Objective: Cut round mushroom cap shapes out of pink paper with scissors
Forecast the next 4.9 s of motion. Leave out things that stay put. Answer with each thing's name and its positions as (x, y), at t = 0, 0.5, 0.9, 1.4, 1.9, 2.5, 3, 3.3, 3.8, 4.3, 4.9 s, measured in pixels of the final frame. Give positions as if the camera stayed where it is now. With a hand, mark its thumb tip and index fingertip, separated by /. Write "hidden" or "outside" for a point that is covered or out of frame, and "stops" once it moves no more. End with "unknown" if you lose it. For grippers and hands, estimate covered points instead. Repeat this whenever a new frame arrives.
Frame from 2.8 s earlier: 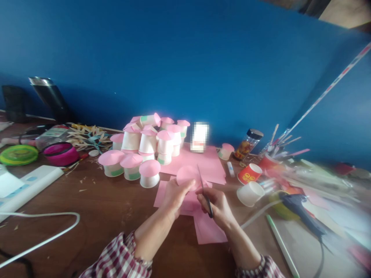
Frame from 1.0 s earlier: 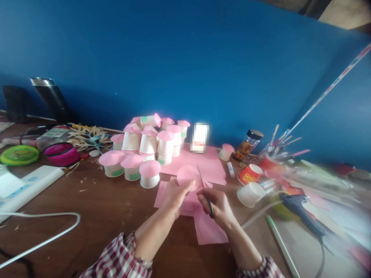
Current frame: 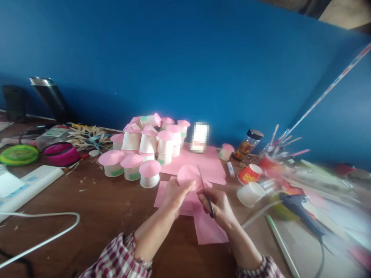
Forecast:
black-handled scissors: (205, 192) (205, 191) (205, 191) (205, 191) (212, 187) (218, 184) (220, 185) (222, 185) (225, 185) (223, 186) (222, 191)
round pink paper cutout: (188, 176) (188, 176) (188, 176) (188, 175) (186, 176) (181, 182) (178, 194) (187, 176) (187, 158) (193, 161) (193, 161)
left hand: (196, 180)/(195, 181) (197, 180)/(194, 181) (196, 179)/(194, 181) (195, 179)/(193, 183) (195, 177)/(193, 179) (189, 184)/(187, 184) (181, 199)/(180, 197) (190, 182)/(187, 180) (196, 162)/(189, 155) (203, 173)/(204, 175) (217, 194)/(217, 195)
right hand: (199, 197)/(196, 195) (199, 197)/(197, 197) (199, 196)/(197, 198) (199, 196)/(200, 202) (205, 187)/(203, 190) (213, 183)/(210, 179) (213, 185)/(212, 180) unknown

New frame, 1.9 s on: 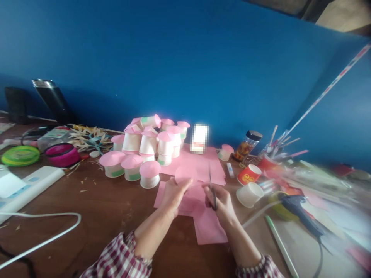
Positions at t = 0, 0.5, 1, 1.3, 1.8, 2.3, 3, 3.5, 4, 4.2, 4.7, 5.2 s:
black-handled scissors: (212, 188) (217, 184) (219, 185) (221, 185) (224, 185) (222, 187) (221, 191) (221, 191) (240, 190) (248, 189) (244, 188) (235, 187)
round pink paper cutout: (186, 176) (181, 183) (177, 194) (187, 177) (187, 159) (193, 161) stops
small white stick: (230, 169) (230, 169) (230, 169) (230, 169) (230, 169) (230, 169) (230, 169) (230, 169) (230, 169) (230, 169) (233, 171) (193, 158)
left hand: (195, 178)/(193, 180) (189, 184)/(187, 184) (181, 200)/(180, 197) (189, 183)/(187, 181) (196, 163)/(188, 156) (202, 173)/(203, 175) (217, 194)/(217, 196) (216, 200)/(214, 201) (231, 178)/(229, 177) (235, 177)/(234, 179) (231, 176)/(232, 175) (188, 162)/(190, 159)
right hand: (205, 187)/(203, 190) (213, 183)/(209, 179) (212, 185)/(211, 181) unknown

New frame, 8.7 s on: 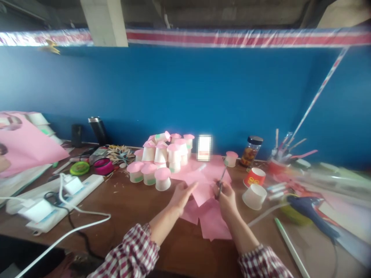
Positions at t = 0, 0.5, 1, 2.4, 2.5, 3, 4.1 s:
black-handled scissors: (221, 185) (224, 181) (220, 180) (203, 184) stops
pink paper sheet: (201, 182) (210, 182) hidden (194, 177) stops
left hand: (195, 181)/(195, 185) (204, 181)/(205, 184) unknown
right hand: (212, 183)/(214, 180) (215, 184)/(220, 180) (213, 180)/(216, 176) (199, 187)/(200, 192) (199, 187)/(200, 192) (198, 187)/(201, 194) (197, 190)/(202, 194)

